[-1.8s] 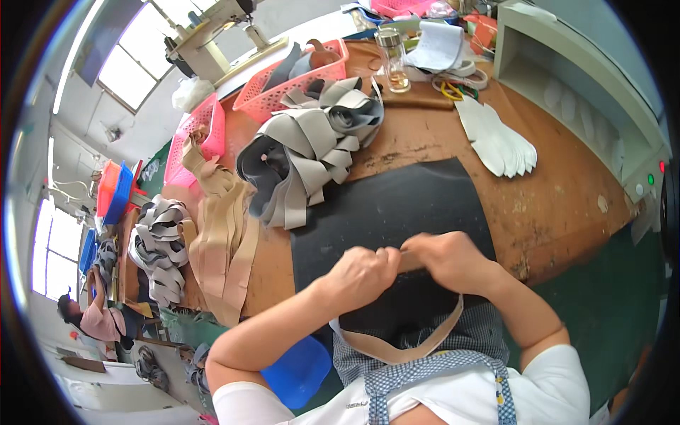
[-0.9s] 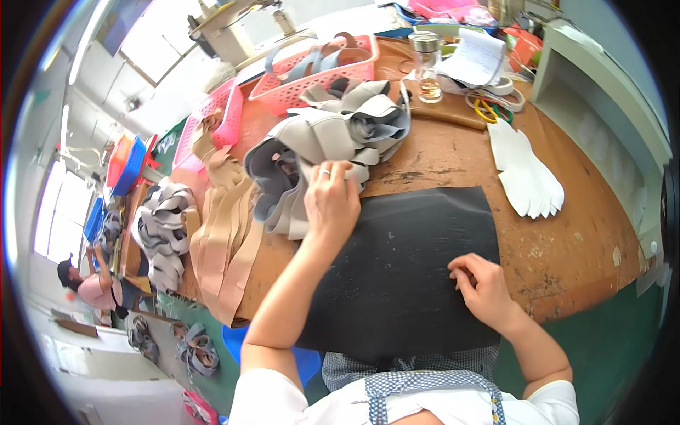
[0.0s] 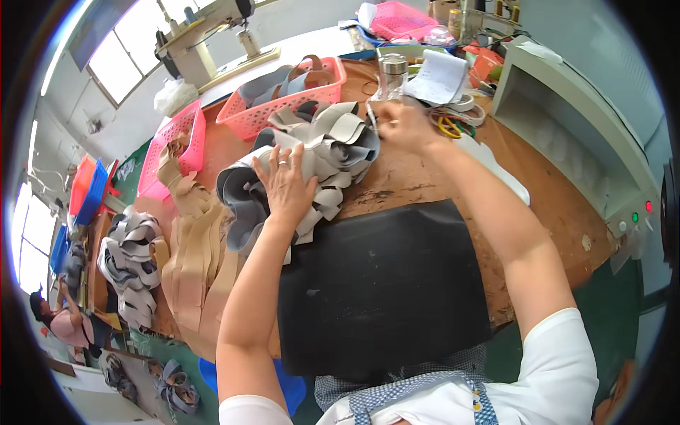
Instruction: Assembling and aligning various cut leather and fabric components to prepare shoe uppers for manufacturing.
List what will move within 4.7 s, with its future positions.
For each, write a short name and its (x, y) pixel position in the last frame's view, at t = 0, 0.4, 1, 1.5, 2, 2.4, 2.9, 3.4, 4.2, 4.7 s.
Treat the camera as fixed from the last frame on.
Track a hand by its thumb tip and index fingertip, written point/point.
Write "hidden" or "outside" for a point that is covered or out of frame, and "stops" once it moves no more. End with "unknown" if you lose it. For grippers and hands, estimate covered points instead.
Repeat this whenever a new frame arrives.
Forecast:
bundle of nested grey leather loops: (351, 143) (337, 151) (451, 101) (456, 238) (472, 246) (461, 241) (418, 150) (417, 141) stops
grey leather loop: hidden hidden hidden hidden hidden hidden hidden (393, 274) (345, 296) (331, 270)
grey leather loop: hidden hidden hidden hidden hidden hidden hidden (481, 290) (486, 302) (490, 301)
left hand: (314, 178)/(302, 145) (303, 190)/(294, 163) (282, 177)/(273, 152) (388, 264)/(384, 251) (409, 232)/(399, 224) (429, 188)/(422, 184) (394, 138)/(374, 129) (373, 238)/(374, 240) (288, 287)/(290, 282) (323, 294)/(323, 289)
right hand: (384, 124)/(381, 114) (353, 137)/(339, 126) (503, 71)/(494, 54) (450, 325)/(435, 319) (470, 270)/(475, 260) (477, 242)/(474, 247) (508, 257)/(491, 262) (519, 266)/(506, 252) (512, 252)/(511, 240) (487, 261)/(483, 241)

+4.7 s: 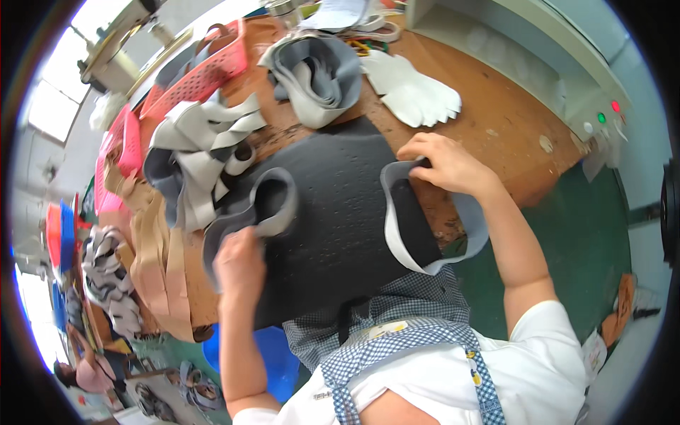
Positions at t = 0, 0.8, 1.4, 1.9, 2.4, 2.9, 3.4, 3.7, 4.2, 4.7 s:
grey leather loop: (253, 218) (211, 250) (209, 256) stops
grey leather loop: (433, 216) (364, 124) stops
stack of white cut pieces: (412, 90) (412, 90) (485, 118) (492, 130) (495, 129) (485, 149) (509, 155) (511, 156) (509, 152) (523, 178)
left hand: (252, 243)/(250, 239) (214, 285)/(208, 254) (476, 168)/(478, 138) (483, 170)/(492, 159) (490, 157)/(488, 155) (473, 191)/(477, 190) (508, 136)/(474, 110) (505, 122)/(488, 114) (489, 127)/(478, 143) (514, 146)/(502, 152)
right hand: (415, 171)/(406, 151) (435, 76)/(438, 70) (510, 134)/(505, 139) (504, 164)/(502, 157) (502, 162)/(500, 153) (503, 134)/(487, 138) (519, 136)/(518, 140) (517, 143)/(516, 143) (512, 153)/(517, 156) (519, 136)/(520, 152)

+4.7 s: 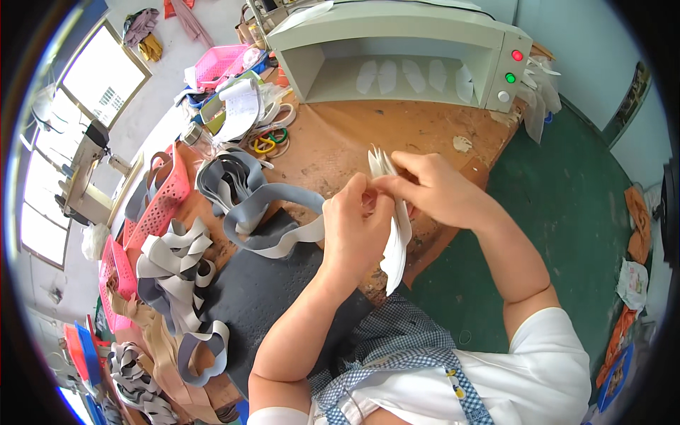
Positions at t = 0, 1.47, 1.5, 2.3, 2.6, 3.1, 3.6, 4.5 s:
stack of white cut pieces: (392, 221) (318, 148) stops
white notched cut piece: hidden hidden hidden (314, 118) (275, 110) (390, 186) stops
white notched cut piece: hidden hidden hidden hidden hidden hidden (390, 127) (327, 147)
left hand: (384, 190)/(378, 199) (399, 204)/(390, 181) (400, 204)/(392, 182) (268, 103)/(279, 102) (244, 106)/(253, 101) (442, 183)/(439, 166) (354, 115)/(361, 120) (426, 193)/(426, 156)
right hand: (381, 179)/(397, 189) (405, 199)/(393, 189) (405, 200)/(393, 191) (458, 170)/(448, 173) (477, 162)/(466, 166) (454, 178)/(444, 164) (468, 162)/(461, 173) (460, 178)/(456, 180)

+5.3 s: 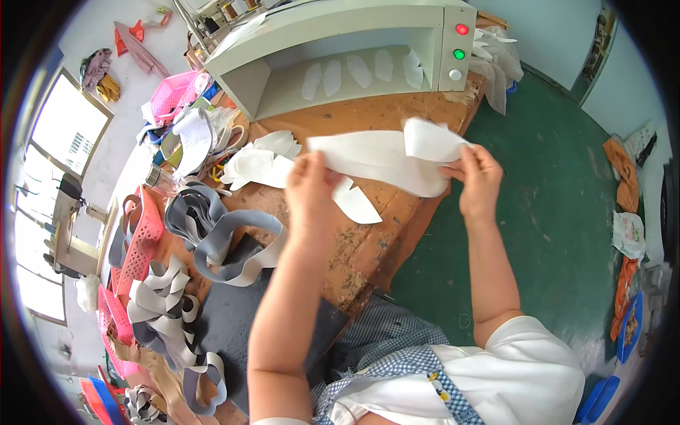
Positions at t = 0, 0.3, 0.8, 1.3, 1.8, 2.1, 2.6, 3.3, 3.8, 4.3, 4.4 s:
white notched cut piece: (433, 141) (468, 119) (371, 156) stops
white notched cut piece: (374, 157) (261, 150) (269, 156) (290, 175) (259, 153) (303, 196) (308, 202) stops
white notched cut piece: hidden hidden hidden hidden (459, 102) (411, 83) (277, 73) (269, 90) stops
left hand: (313, 149)/(323, 153) (207, 164)/(212, 160) (223, 165)/(234, 161) (277, 188)/(287, 188) (200, 175)/(209, 170) (252, 171)/(254, 171) (319, 304)/(321, 299) (321, 304)/(322, 298) stops
right hand: (464, 146)/(455, 147) (500, 123)/(491, 118) (357, 159)/(362, 143) (303, 181)/(299, 165) (502, 104)/(495, 101) (438, 67)/(429, 68) (285, 69)/(284, 69) (316, 99)/(317, 93) (314, 99)/(314, 100) (316, 90)/(318, 92) (316, 90)/(315, 89)

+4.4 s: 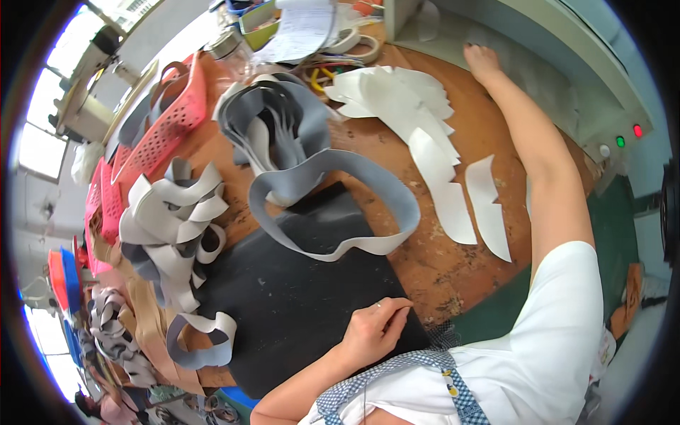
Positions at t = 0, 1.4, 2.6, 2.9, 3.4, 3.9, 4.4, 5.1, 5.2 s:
grey leather loop: (334, 204) (334, 216) (286, 304) (304, 292) (306, 296) (303, 298) (301, 290) (292, 307) (292, 309)
white notched cut piece: (476, 39) (467, 326) (427, 332) (392, 337) (378, 315) (371, 308) (343, 298) (343, 320) (343, 319)
left hand: (404, 310)/(410, 304) (290, 255)/(289, 239) (311, 364)/(307, 343) (330, 339)/(328, 329) (344, 335)/(355, 318) (343, 339)/(353, 321) (331, 343)/(333, 323) (345, 344)/(347, 330) (346, 346)/(346, 330)
right hand: (471, 54)/(469, 53) (476, 307)/(442, 285) (424, 328)/(415, 293) (387, 358)/(385, 300) (370, 340)/(374, 301) (364, 338)/(369, 303) (352, 321)/(360, 280) (347, 321)/(354, 278) (346, 317)/(351, 274)

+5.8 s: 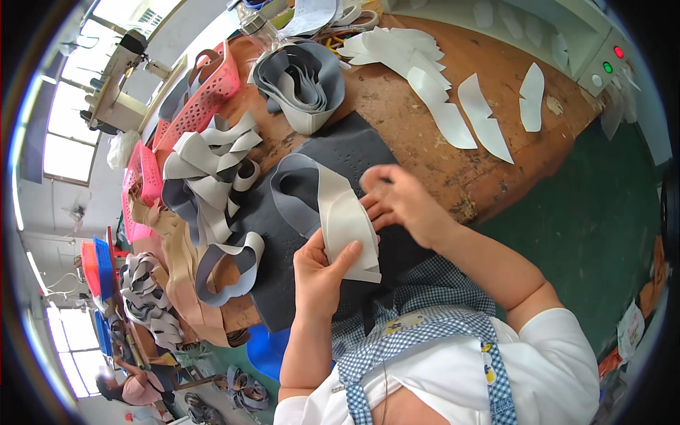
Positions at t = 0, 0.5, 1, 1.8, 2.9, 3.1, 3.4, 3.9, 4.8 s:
grey leather loop: (310, 200) (337, 197) (361, 199) (355, 194) (372, 194) (369, 199) (367, 207) (317, 193) (332, 181)
white notched cut piece: (352, 236) (337, 243) (334, 209) (354, 230) (365, 225) (366, 231) (369, 233) (319, 195) (336, 184)
left hand: (362, 241)/(359, 225) (339, 253)/(324, 238) (343, 229)/(323, 229) (364, 249)/(362, 242) (367, 217)/(363, 209) (365, 211)/(358, 202) (362, 210)/(365, 200) (287, 172)/(302, 165) (355, 210)/(345, 190)
right hand: (359, 193)/(366, 169) (378, 186)/(380, 140) (370, 239)/(362, 211) (359, 195)/(348, 214) (376, 245)/(366, 231) (379, 254)/(365, 236) (385, 260)/(367, 242) (343, 186)/(351, 193) (340, 122)/(352, 161)

